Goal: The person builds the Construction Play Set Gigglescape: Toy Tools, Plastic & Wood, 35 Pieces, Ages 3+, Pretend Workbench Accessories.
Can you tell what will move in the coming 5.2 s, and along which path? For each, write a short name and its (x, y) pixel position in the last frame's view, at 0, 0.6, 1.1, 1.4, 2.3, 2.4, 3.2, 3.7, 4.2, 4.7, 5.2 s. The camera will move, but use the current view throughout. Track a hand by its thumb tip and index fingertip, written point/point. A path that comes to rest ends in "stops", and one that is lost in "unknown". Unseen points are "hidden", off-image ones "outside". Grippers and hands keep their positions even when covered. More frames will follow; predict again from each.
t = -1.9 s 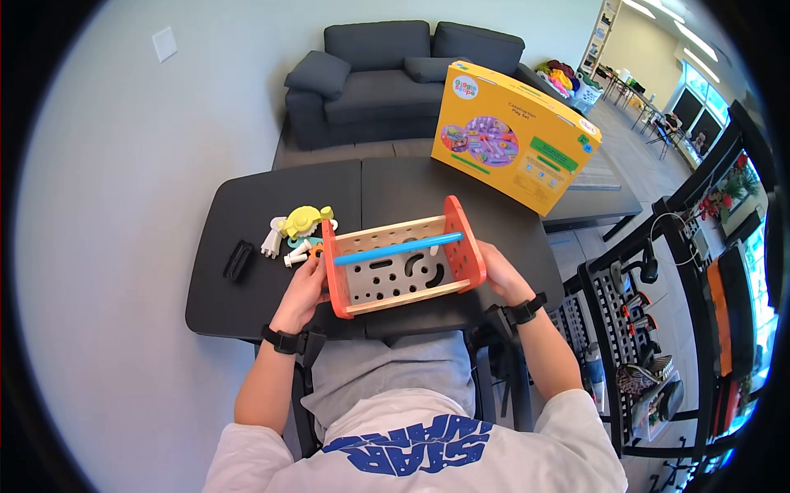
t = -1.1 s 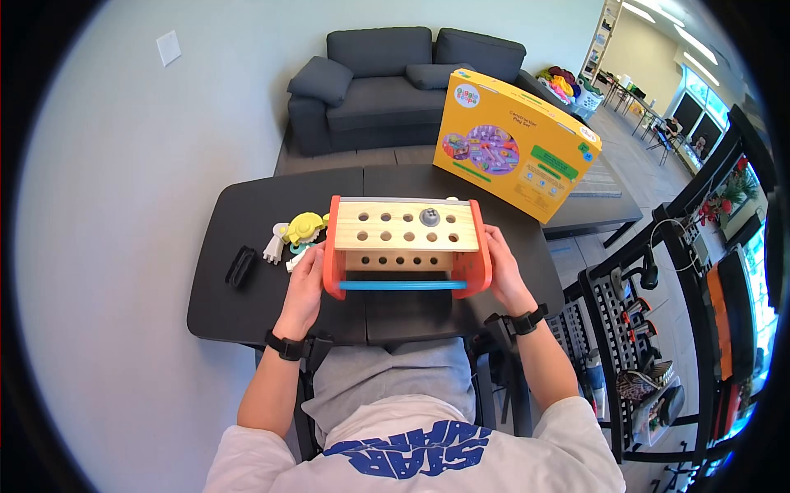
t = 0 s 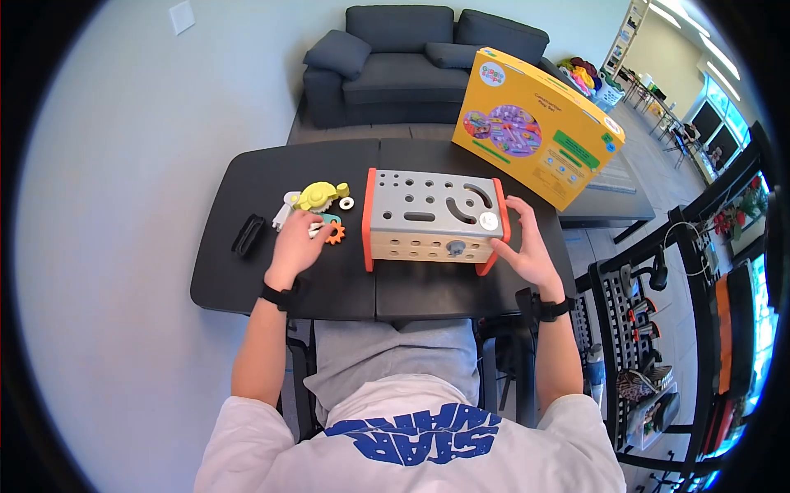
orange toy gear: (334, 233) (334, 233) (334, 231) (335, 226) (323, 226) (332, 223) (362, 245) (410, 262) (428, 251) stops
long white toy bolt: (316, 227) (315, 219) (314, 211) (317, 215) (300, 228) (310, 231) (360, 244) (411, 253) (426, 257) (423, 252) (420, 248)
left hand: (330, 224)/(320, 218) (321, 222)/(318, 210) (320, 215)/(316, 199) (322, 218)/(318, 201) (293, 236)/(285, 216) (302, 242)/(294, 222) (359, 263)/(346, 242) (404, 267)/(397, 237) (427, 265)/(433, 214) (424, 253)/(433, 214) (325, 192)/(322, 170)
right hand: (494, 239)/(505, 200) (358, 281)/(347, 264) (328, 260)/(330, 230) (334, 243)/(335, 227) (329, 239)/(326, 228) (342, 232)/(332, 221) (366, 259)/(364, 233) (408, 271)/(411, 251) (427, 262)/(424, 241) (427, 258)/(424, 231) (427, 237)/(440, 212)

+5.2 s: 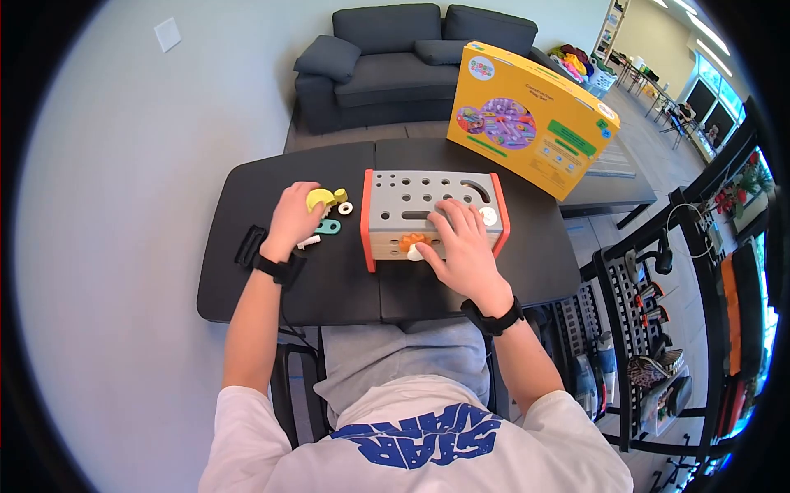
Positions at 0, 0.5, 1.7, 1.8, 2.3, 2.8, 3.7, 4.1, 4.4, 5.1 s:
yellow toy circular saw: (320, 200) (315, 202) (383, 177) (385, 189) (374, 157) stops
long white toy bolt: (415, 253) (421, 264) (423, 268) (423, 268) (427, 269) (414, 192) stops
short white toy screw: (309, 242) (309, 242) hidden hidden hidden (308, 244) (353, 237) (355, 236) (364, 227) (367, 220)
left hand: (320, 201)/(315, 180) (290, 214)/(297, 198) (367, 182)/(368, 155) (368, 186)/(370, 161) (352, 203)/(352, 173) (305, 256)/(303, 240) (348, 247)/(352, 233) (352, 243)/(353, 224) (368, 234)/(361, 222) (369, 225)/(365, 218)
right hand: (423, 241)/(433, 214) (423, 241)/(430, 224) (424, 246)/(432, 227) (425, 246)/(433, 227) (427, 247)/(435, 228) (444, 247)/(451, 229) (445, 246)/(451, 230) (445, 252)/(451, 229) (440, 269)/(443, 228) (463, 256)/(423, 220)

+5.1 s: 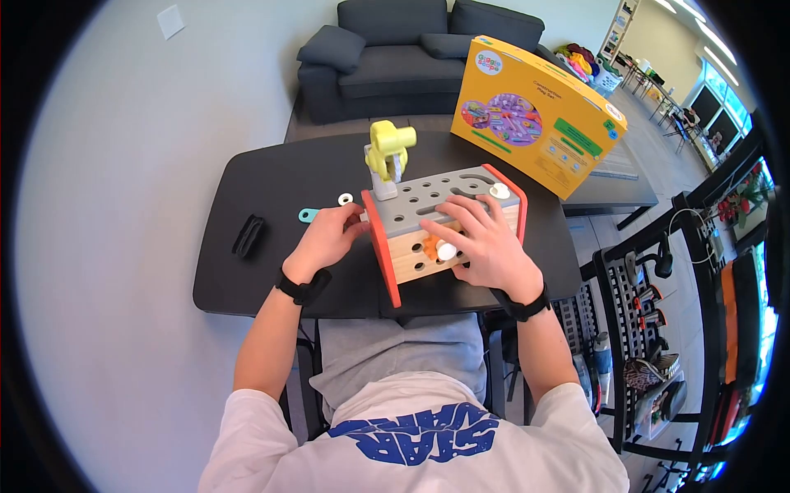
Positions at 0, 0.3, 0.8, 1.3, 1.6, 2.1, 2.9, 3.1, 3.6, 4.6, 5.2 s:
short white toy screw: (364, 217) (362, 223) (360, 237) (371, 239) stops
white toy nut: (346, 198) (346, 198) (346, 198) (346, 198) (345, 198) (349, 195) (394, 221) (398, 250) (397, 243) (389, 242) (387, 238)
left hand: (366, 221)/(362, 214) (363, 226)/(361, 222) (361, 238)/(359, 232) (333, 209)/(333, 194) (343, 204)/(343, 186) (348, 197)/(345, 194) (390, 235)/(387, 220) (372, 217)/(368, 206) (361, 232)/(362, 227) stops
right hand: (462, 256)/(422, 220) (458, 247)/(417, 204) (443, 235)/(404, 184) (440, 230)/(405, 184) (436, 230)/(410, 178) (414, 217)/(408, 197) (399, 223)/(395, 212) (403, 252)/(399, 238) (402, 243)/(401, 237) (392, 238)/(388, 231) (392, 239)/(386, 227)

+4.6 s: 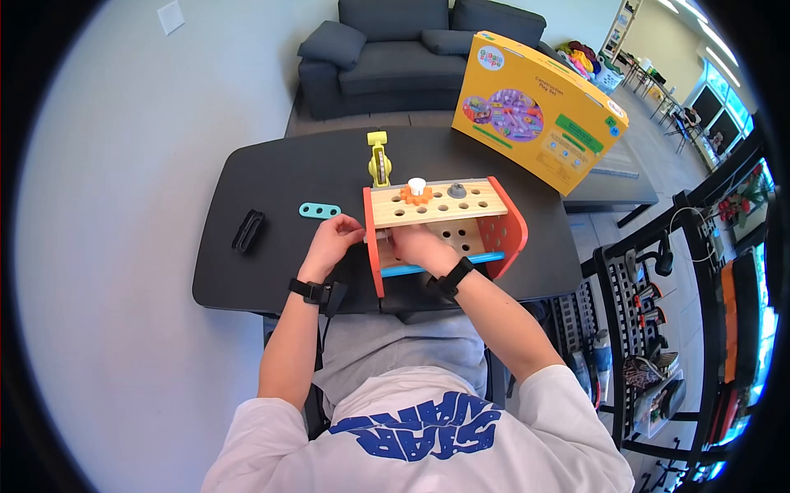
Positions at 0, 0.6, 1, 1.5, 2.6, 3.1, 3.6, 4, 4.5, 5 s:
white toy nut: (390, 239) (387, 235) (387, 237) (385, 237) (382, 238) hidden hidden hidden hidden (371, 224)
left hand: (362, 226)/(362, 224) (364, 232)/(364, 229) (363, 227)/(366, 225) (361, 233)/(363, 228) (363, 231)/(365, 226) (364, 232)/(365, 228) (365, 235)/(367, 233) (365, 233)/(366, 228) (358, 223)/(359, 217) (350, 201)/(359, 204)
right hand: (393, 236)/(389, 228) (393, 236)/(387, 224) (390, 233)/(384, 220) (390, 231)/(385, 222) (389, 237)/(388, 226) (386, 239)/(386, 227) (389, 235)/(386, 224) (388, 232)/(382, 221) (389, 248)/(389, 234) (510, 188)/(491, 197)

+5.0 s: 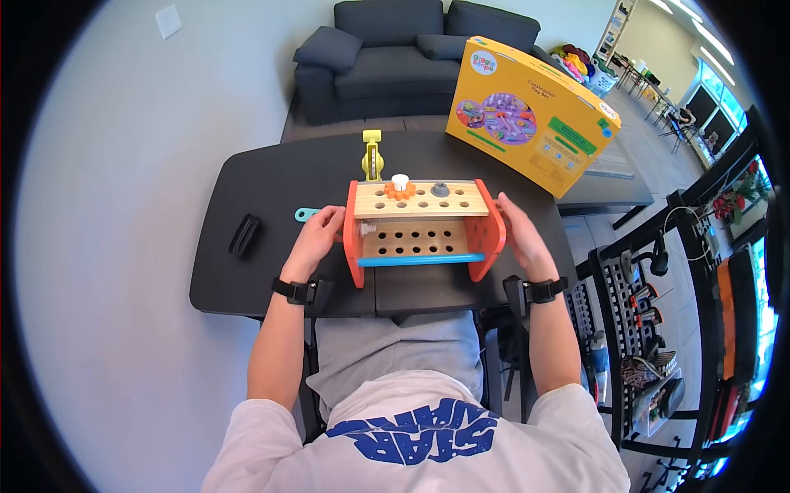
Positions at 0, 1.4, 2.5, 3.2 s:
wooden toy toolbox workbench: (422, 227) (424, 206) (424, 214) (425, 214)
left hand: (343, 207)/(352, 209) (349, 227)/(346, 195) (309, 230)/(314, 217) (314, 225)/(314, 207)
right hand: (501, 191)/(483, 201) (499, 219)/(501, 186) (484, 252)/(485, 203) (482, 248)/(487, 205)

